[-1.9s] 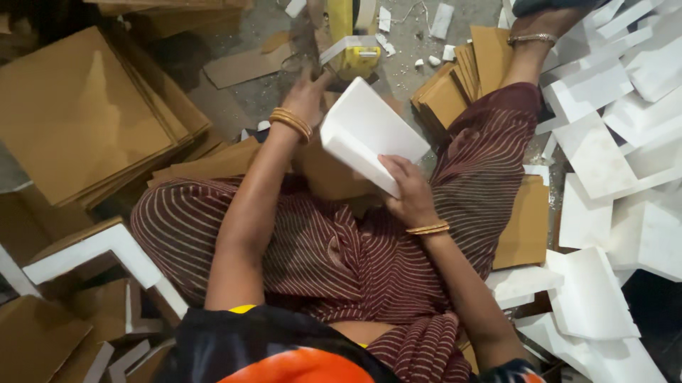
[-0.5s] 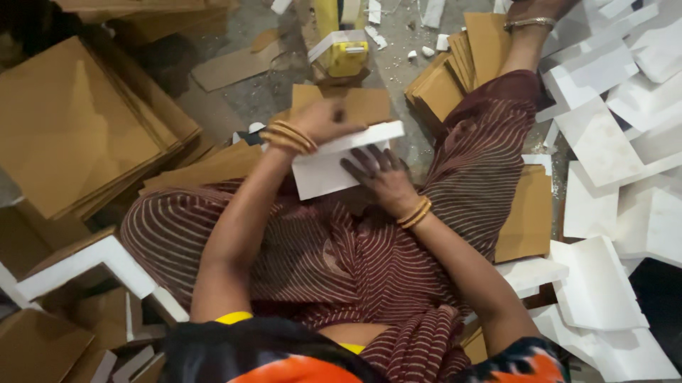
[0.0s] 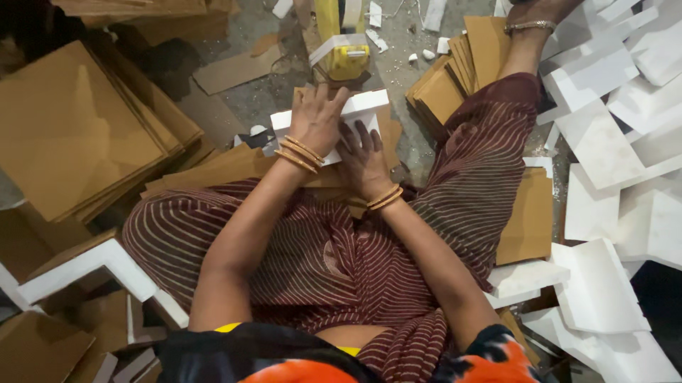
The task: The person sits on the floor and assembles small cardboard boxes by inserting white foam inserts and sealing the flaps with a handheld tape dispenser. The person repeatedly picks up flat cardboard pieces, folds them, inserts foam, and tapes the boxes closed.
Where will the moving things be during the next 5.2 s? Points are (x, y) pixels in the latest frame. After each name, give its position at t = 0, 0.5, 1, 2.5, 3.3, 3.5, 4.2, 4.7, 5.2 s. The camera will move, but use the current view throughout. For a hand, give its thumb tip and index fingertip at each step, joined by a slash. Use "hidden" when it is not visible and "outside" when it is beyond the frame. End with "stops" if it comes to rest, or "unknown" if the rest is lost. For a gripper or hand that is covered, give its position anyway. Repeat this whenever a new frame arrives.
white L-shaped foam piece: (336, 126) (344, 131) (347, 132) (339, 126) (344, 111) (341, 103) (324, 94) (330, 99) (328, 94)
small creased cardboard sheet: (526, 215) (526, 215) (535, 224) (409, 150) (337, 147) (336, 142) (327, 129) (333, 133) (334, 131)
brown cardboard sheet: (357, 170) (354, 173) (359, 174) (337, 171) hidden hidden hidden hidden hidden
left hand: (335, 114)/(344, 92) (346, 120)/(350, 98) (349, 126)/(340, 107) (342, 114)/(341, 94) (344, 127)/(331, 103) (332, 113)/(334, 94) (319, 100)/(319, 85) (322, 101)/(323, 93) (322, 98)/(324, 89)
right hand: (340, 163)/(337, 137) (472, 146)/(474, 132) (518, 232)/(554, 228) (406, 183)/(417, 168) (329, 165)/(324, 138) (325, 163)/(320, 141) (311, 152)/(307, 126) (356, 35)/(353, 43) (369, 122)/(365, 121)

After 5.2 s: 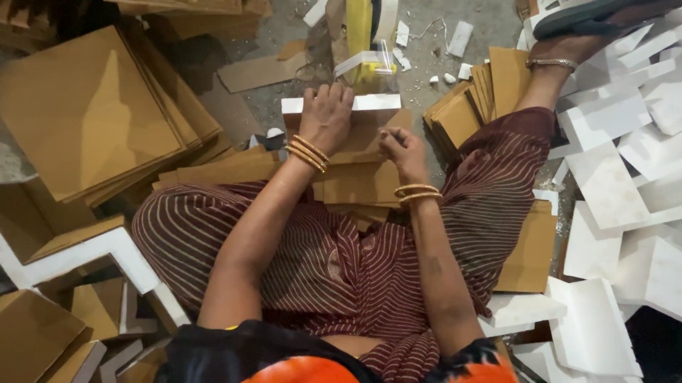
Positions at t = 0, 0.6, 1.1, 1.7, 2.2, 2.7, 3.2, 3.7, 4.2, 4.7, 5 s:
white L-shaped foam piece: (350, 104) (355, 108) (355, 112) (364, 113) (391, 113) (393, 113) (401, 107) (403, 107) (395, 111) (396, 118) (393, 125)
small creased cardboard sheet: (352, 140) (354, 141) (354, 142) (358, 146) (377, 147) (382, 145) (404, 139) (383, 142) (382, 144) (384, 150) (381, 156)
left hand: (343, 107)/(346, 98) (340, 115)/(352, 97) (344, 113)/(354, 97) (358, 115)/(366, 104) (333, 109)/(343, 87) (343, 116)/(352, 95) (351, 119)/(359, 97) (359, 117)/(359, 95) (344, 123)/(351, 96) (342, 122)/(353, 98) (342, 124)/(352, 102)
right hand: (385, 136)/(381, 134) (412, 110)/(408, 92) (385, 97)/(382, 95) (388, 118)/(394, 101) (420, 130)/(415, 99) (389, 65)/(385, 66) (363, 131)/(361, 129) (376, 127)/(379, 123) (372, 92)/(374, 94) (372, 87)/(368, 86) (370, 100)/(368, 91)

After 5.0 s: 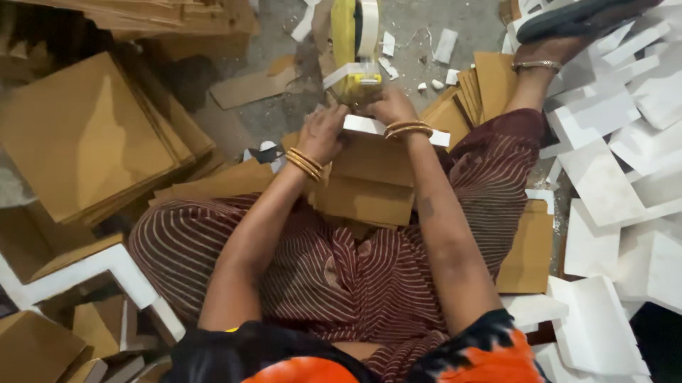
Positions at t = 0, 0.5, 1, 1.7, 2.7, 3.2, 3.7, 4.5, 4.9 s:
white L-shaped foam piece: (386, 130) (392, 135) (388, 107) (345, 110) (345, 109) (345, 109) (345, 112) (362, 125) (378, 112)
small creased cardboard sheet: (375, 161) (378, 166) (386, 130) (349, 141) (347, 143) (349, 142) (348, 144) (354, 155) (366, 146)
left hand: (336, 132)/(344, 109) (338, 137)/(350, 114) (373, 125)/(361, 83) (335, 116)/(339, 103) (332, 119)/(338, 102) (332, 118)/(340, 103) (338, 117)/(343, 102) (338, 118)/(347, 104) (335, 119)/(335, 102)
right hand: (362, 106)/(360, 97) (390, 118)/(392, 115) (407, 130)/(418, 102) (406, 137)/(406, 130) (375, 129)/(373, 129) (396, 103)/(391, 87) (376, 93)/(374, 96) (392, 142)/(389, 119) (419, 117)/(409, 91)

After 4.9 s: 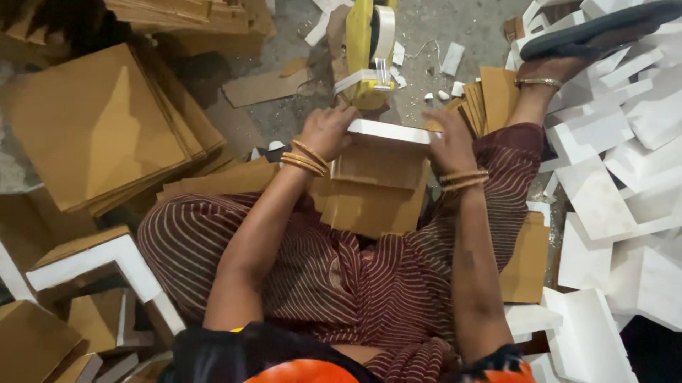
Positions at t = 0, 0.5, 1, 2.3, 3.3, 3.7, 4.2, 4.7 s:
white L-shaped foam piece: (394, 132) (391, 124) (402, 126) (394, 141) (397, 161) (400, 160) (467, 111) hidden
small creased cardboard sheet: (382, 164) (378, 157) (400, 156) (384, 170) (386, 193) (388, 189) (497, 133) hidden
left hand: (352, 137)/(354, 121) (358, 132)/(356, 112) (354, 136)/(358, 111) (347, 142)/(353, 130) (388, 168)/(396, 122) (376, 156)/(376, 113) (372, 137)/(368, 129) (374, 165)/(378, 143)
right hand: (434, 139)/(426, 114) (389, 107)/(385, 106) (365, 147)/(362, 146) (377, 123)/(376, 121) (426, 186)/(424, 159) (431, 189)/(428, 160) (484, 179)/(481, 170) (409, 201)/(411, 177)

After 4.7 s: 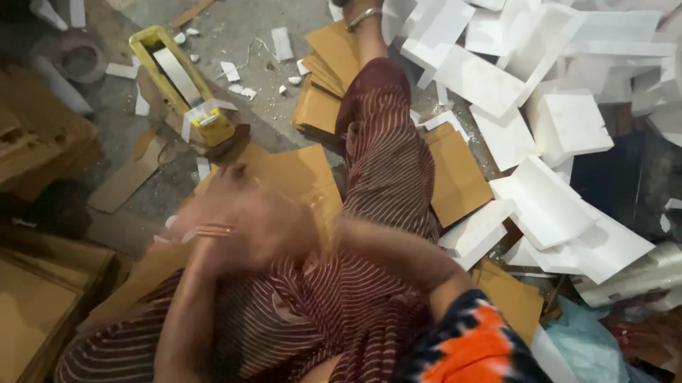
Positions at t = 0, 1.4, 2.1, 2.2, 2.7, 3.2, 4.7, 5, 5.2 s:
white L-shaped foam piece: hidden (467, 80) (283, 198) (280, 202) (277, 221) (282, 226) (242, 194) stops
brown cardboard sheet: (293, 186) (282, 197) (270, 164) (268, 166) (270, 183) (272, 185) (275, 229) stops
white angled foam block: hidden (263, 49) (99, 61) stops
left hand: (253, 190)/(243, 169) (243, 195)/(234, 173) (214, 187)/(208, 165) (217, 190)/(204, 169) (224, 197)/(213, 182) (230, 196)/(228, 183) (241, 192)/(223, 168) (241, 187)/(229, 164) (242, 186)/(231, 162)
right hand: (268, 216)/(253, 196) (500, 122)/(507, 120) (327, 184)/(317, 178) (321, 185)/(312, 180) (304, 201)/(307, 179) (306, 202)/(306, 193) (267, 183)/(267, 144) (260, 183)/(263, 150) (259, 181)/(262, 155)

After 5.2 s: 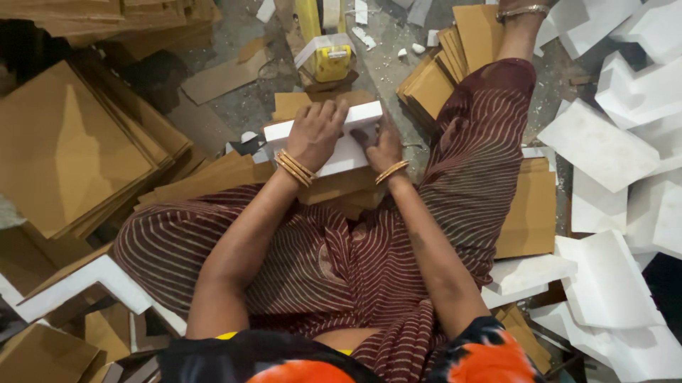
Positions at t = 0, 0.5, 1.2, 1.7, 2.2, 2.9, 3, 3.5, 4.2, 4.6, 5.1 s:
white L-shaped foam piece: (336, 138) (339, 134) (338, 132) (339, 132) (340, 127) (325, 109) (329, 109) (335, 114) (332, 109) (317, 92) (317, 91)
small creased cardboard sheet: (529, 211) (529, 211) (529, 205) (533, 200) (533, 192) (373, 161) (343, 159) (333, 151) (332, 140) (323, 125) (325, 123)
left hand: (339, 129)/(342, 101) (338, 129)/(329, 111) (336, 126)/(326, 107) (337, 127)/(326, 108) (333, 123)/(327, 107) (332, 118)/(326, 97) (330, 123)/(326, 98) (328, 125)/(324, 103) (318, 121)/(323, 101) (306, 100)/(306, 82) (311, 102)/(310, 88)
right hand: (352, 130)/(367, 107) (438, 133)/(445, 115) (537, 208)/(553, 207) (505, 213)/(517, 181) (517, 213)/(514, 201) (375, 185)/(374, 170) (349, 181)/(334, 162) (315, 178)/(322, 145) (362, 133)/(371, 114) (365, 106)/(359, 69) (342, 26)/(338, 31)

